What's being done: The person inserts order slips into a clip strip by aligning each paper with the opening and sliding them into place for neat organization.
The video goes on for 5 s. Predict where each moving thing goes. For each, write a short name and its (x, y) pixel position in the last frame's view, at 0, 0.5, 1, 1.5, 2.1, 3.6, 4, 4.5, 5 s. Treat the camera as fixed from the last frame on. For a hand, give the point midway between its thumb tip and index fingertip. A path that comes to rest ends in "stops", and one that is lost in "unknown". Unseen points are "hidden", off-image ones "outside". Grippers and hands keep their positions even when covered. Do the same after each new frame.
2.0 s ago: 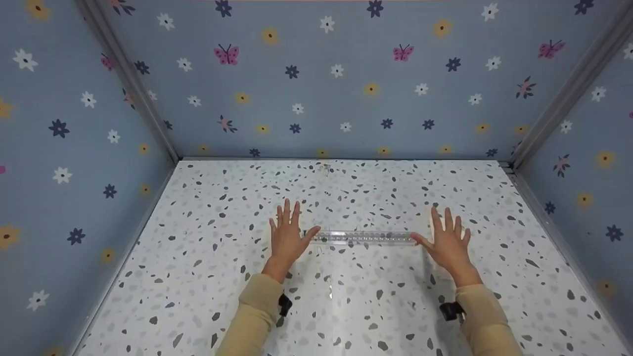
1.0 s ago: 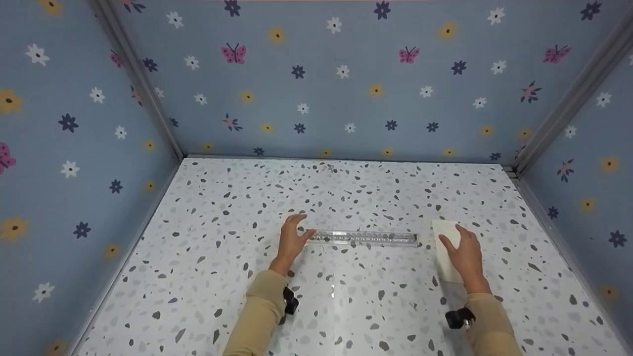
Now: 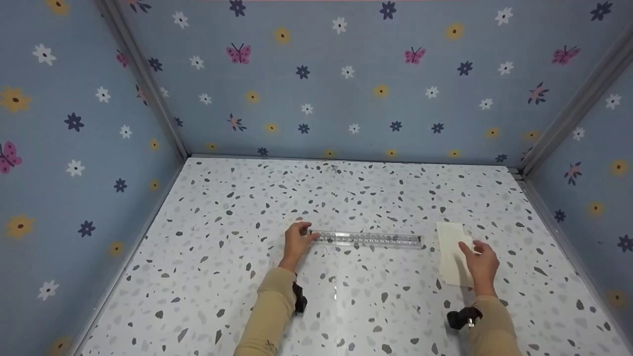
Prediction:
cream paper order slip: (452, 244) (452, 244) (452, 244) (453, 245) (454, 246) (450, 251) (447, 253) (444, 260) (440, 264)
right hand: (461, 236) (461, 245) (458, 247) (456, 249) (458, 250) (457, 254) (454, 256) (452, 261) (449, 266)

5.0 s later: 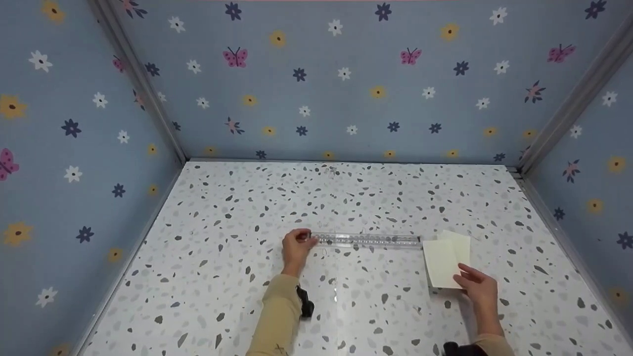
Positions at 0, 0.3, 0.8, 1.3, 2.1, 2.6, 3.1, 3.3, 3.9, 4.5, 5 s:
cream paper order slip: (440, 264) (436, 267) (430, 267) (424, 267) (419, 265) (415, 265) (411, 265) (411, 265) (406, 265) (400, 265) (397, 265)
right hand: (449, 266) (446, 268) (437, 268) (431, 266) (424, 264) (422, 264) (418, 264) (417, 264) (412, 264) (406, 264) (403, 264)

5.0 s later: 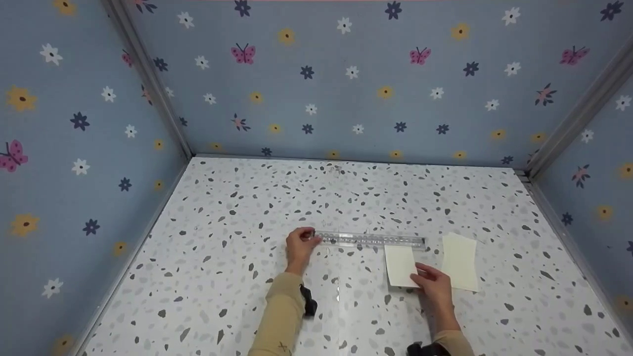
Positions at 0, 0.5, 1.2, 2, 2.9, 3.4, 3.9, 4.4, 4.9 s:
cream paper order slip: (401, 266) (397, 266) (394, 266) (388, 266) (381, 265) (378, 265) (375, 265) (370, 264) (365, 264)
right hand: (407, 265) (402, 265) (400, 265) (394, 265) (386, 265) (384, 264) (381, 264) (375, 264) (370, 263)

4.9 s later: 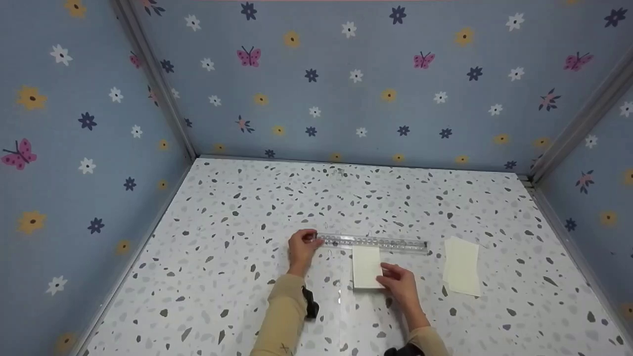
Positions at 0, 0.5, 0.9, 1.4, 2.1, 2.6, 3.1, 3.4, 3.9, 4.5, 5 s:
cream paper order slip: (367, 267) (363, 267) (359, 266) (355, 266) (350, 266) (346, 265) (344, 266) (343, 265) (341, 265) (338, 265) (335, 265)
right hand: (372, 266) (367, 266) (363, 266) (360, 265) (354, 265) (351, 264) (348, 264) (347, 264) (346, 264) (342, 264) (339, 263)

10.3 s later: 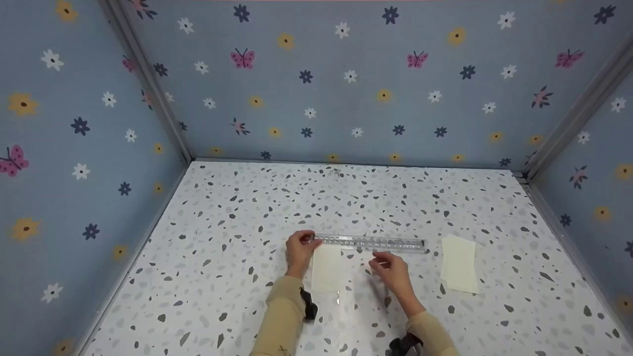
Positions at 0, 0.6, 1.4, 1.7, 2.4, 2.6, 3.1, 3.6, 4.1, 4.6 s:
right hand: (364, 253) (401, 240) (439, 240) (449, 241) (460, 250) (459, 251) (458, 254) (459, 255) (461, 255) (464, 255)

